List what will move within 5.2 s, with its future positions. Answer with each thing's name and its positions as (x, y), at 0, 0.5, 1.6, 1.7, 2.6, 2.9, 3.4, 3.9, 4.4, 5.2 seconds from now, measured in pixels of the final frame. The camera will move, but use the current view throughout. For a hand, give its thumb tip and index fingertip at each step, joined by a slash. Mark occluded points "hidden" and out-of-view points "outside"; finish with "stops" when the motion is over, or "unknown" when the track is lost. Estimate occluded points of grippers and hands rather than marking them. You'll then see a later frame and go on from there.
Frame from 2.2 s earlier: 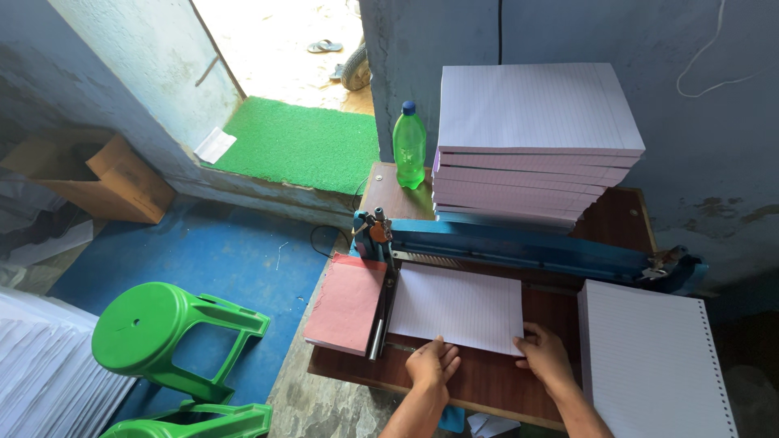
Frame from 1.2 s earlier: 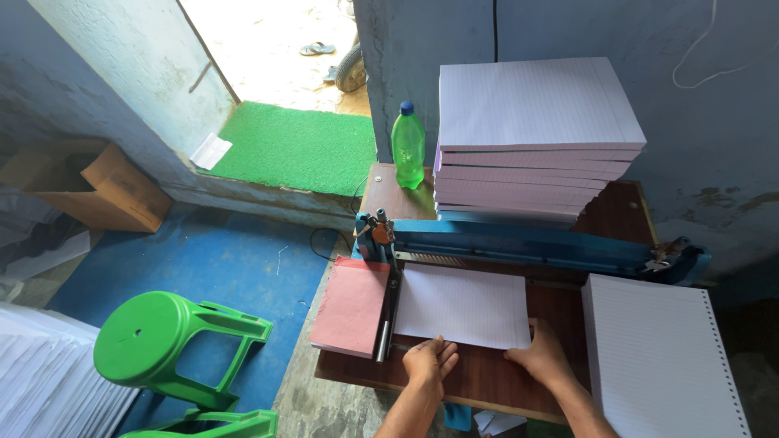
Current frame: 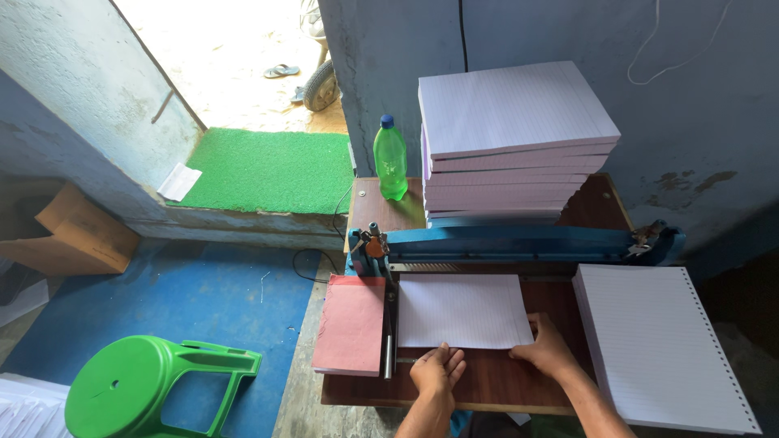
bundle of white lined paper: (463, 310) (463, 312) (464, 312) (464, 312) (462, 317) (463, 324) (466, 325) (474, 316) (532, 283) (602, 338)
left hand: (441, 345)/(448, 347) (442, 346)/(448, 349) (443, 347)/(451, 351) (444, 348)/(450, 351) (437, 355)/(443, 357) (437, 365)/(444, 370) (462, 381)/(464, 351) (456, 340)/(465, 328) (484, 301)/(488, 289) (556, 326)/(554, 330)
right hand: (510, 354)/(526, 320) (511, 356)/(526, 321) (511, 356)/(526, 323) (511, 357)/(526, 323) (520, 345)/(516, 346) (520, 355)/(515, 356) (524, 358)/(526, 355) (536, 327)/(525, 337) (536, 311)/(543, 296) (651, 341)/(643, 348)

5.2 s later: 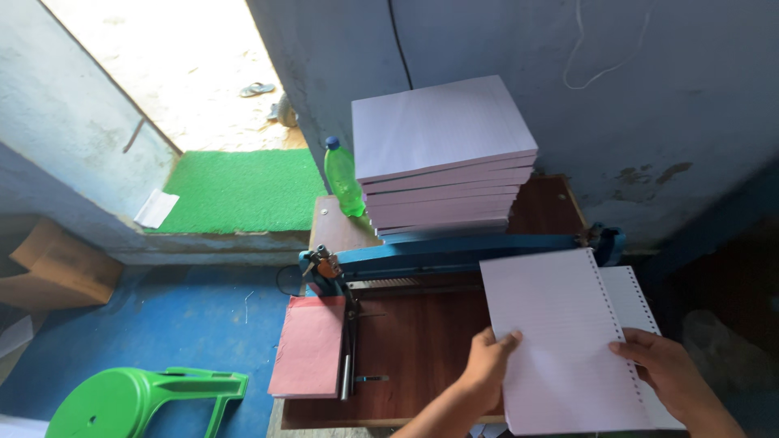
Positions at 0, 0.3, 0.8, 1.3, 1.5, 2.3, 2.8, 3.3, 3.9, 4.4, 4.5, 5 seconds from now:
bundle of white lined paper: (560, 341) (590, 351) (604, 347) (606, 348) (605, 347) (604, 347) (605, 347) (603, 334) stops
left hand: (516, 331)/(517, 335) (547, 340)/(545, 346) (566, 337)/(554, 349) (552, 347)/(540, 335) (549, 348)/(538, 331) (575, 350)/(559, 342) (588, 355)/(545, 349) (506, 253)/(509, 248) (443, 167)/(442, 147) stops
right hand: (613, 339)/(609, 345) (641, 349)/(640, 359) (653, 350)/(658, 357) (649, 352)/(661, 353) (649, 350)/(662, 352) (661, 323)/(657, 354) (651, 324)/(665, 352) (612, 223)/(628, 208) (480, 167)/(475, 148) (480, 159)/(480, 153) stops

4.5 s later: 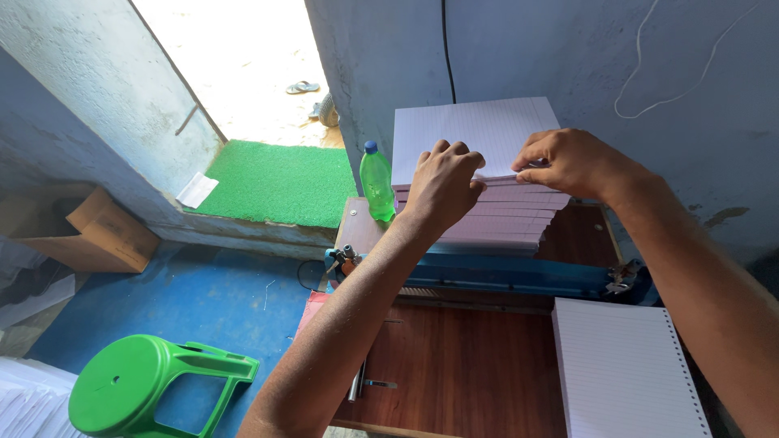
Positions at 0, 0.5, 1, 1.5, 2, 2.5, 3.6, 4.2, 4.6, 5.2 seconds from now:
bundle of white lined paper: (478, 137) (479, 137) (478, 134) (478, 133) (474, 144) (478, 151) (465, 274) (463, 328) stops
left hand: (482, 186)/(480, 165) (481, 180)/(479, 165) (476, 167)/(473, 171) (467, 166)/(474, 165) (466, 180)/(469, 176) (410, 194)/(415, 188) (395, 262)/(392, 249) (401, 321)/(398, 304) (398, 324)/(397, 311) (392, 320)/(393, 306)
right hand: (517, 180)/(518, 174) (519, 177)/(519, 171) (519, 174)/(519, 167) (522, 172)/(520, 165) (539, 188)/(536, 166) (560, 188)/(551, 168) (554, 279)/(549, 267) (525, 331)/(521, 308) (523, 324)/(517, 311) (520, 324)/(518, 313)

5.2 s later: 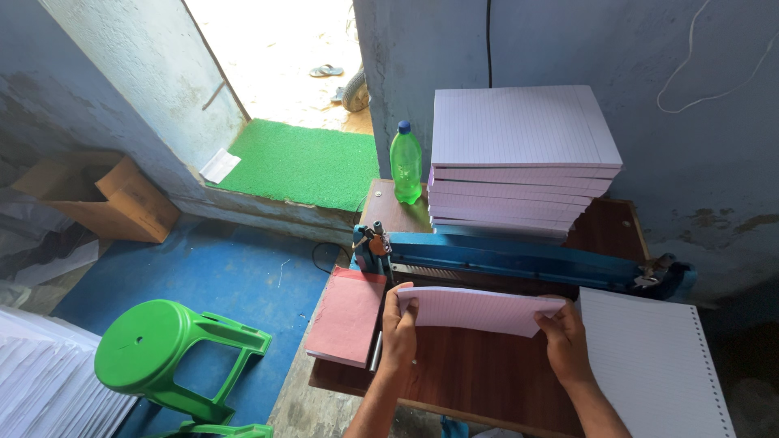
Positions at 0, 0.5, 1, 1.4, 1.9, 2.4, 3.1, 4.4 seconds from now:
bundle of white lined paper: (480, 309) (480, 307) (479, 307) (480, 309) (482, 314) (476, 331) (474, 327) (459, 321)
left hand: (412, 300)/(414, 287) (414, 294)/(418, 292) (413, 296)/(417, 295) (412, 298)/(414, 295) (412, 309)/(415, 301) (403, 345)/(420, 329) (408, 345)/(424, 334) (450, 356)/(455, 364)
right hand: (539, 314)/(537, 303) (538, 311)/(536, 306) (543, 309)/(540, 307) (556, 311)/(548, 308) (562, 308)/(551, 309) (546, 356)/(540, 357) (534, 357)/(530, 357) (520, 349)/(525, 344)

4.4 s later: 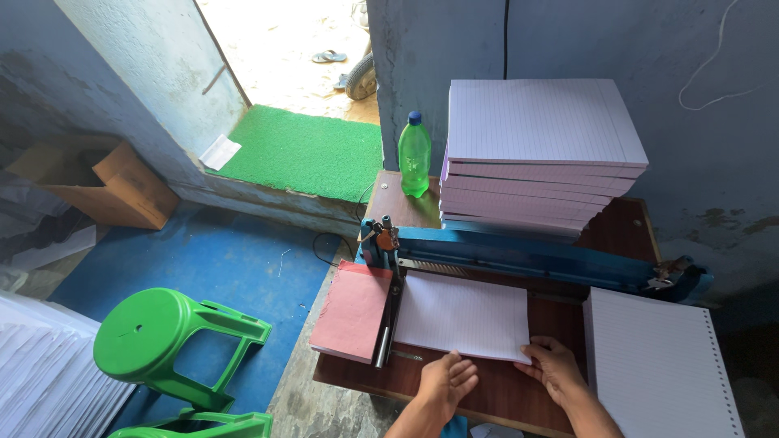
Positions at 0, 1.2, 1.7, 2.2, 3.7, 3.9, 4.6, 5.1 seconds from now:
left hand: (453, 351)/(457, 359) (422, 340)/(429, 344) (426, 340)/(431, 344) (428, 341)/(433, 344) (424, 341)/(428, 343) (424, 340)/(429, 343) (421, 339)/(425, 340) (416, 347)/(423, 350)
right hand: (524, 345)/(528, 340) (505, 363)/(521, 342) (509, 363)/(529, 337) (511, 363)/(530, 335) (508, 363)/(529, 335) (507, 362)/(528, 335) (499, 362)/(521, 333) (520, 358)/(517, 359)

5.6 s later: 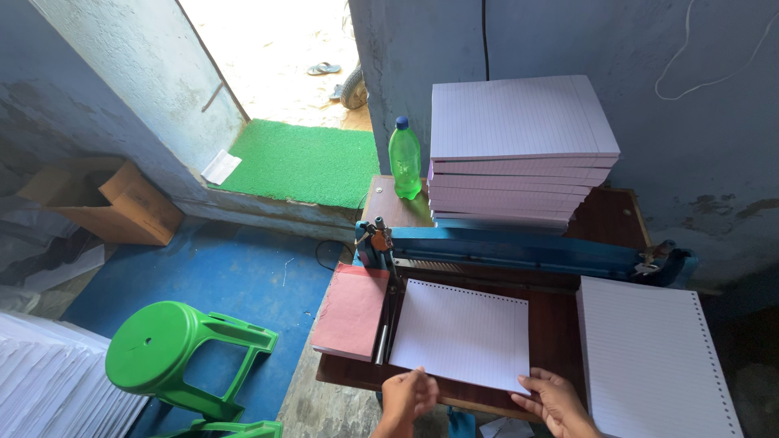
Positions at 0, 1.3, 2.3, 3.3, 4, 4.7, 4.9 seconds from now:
bundle of white lined paper: (463, 335) (504, 299) (611, 367) (643, 375) stops
left hand: (422, 369)/(429, 379) (484, 303)/(489, 295) (566, 339)/(563, 339) (607, 348)/(591, 348) (625, 349)/(569, 342) (627, 346)/(592, 346) (612, 350)/(577, 344)
right hand: (520, 376)/(521, 375) (552, 321)/(554, 307) (658, 379)/(666, 373) (684, 388)/(702, 382) (694, 351)/(693, 371) (700, 357)/(696, 381) (715, 342)/(710, 366)

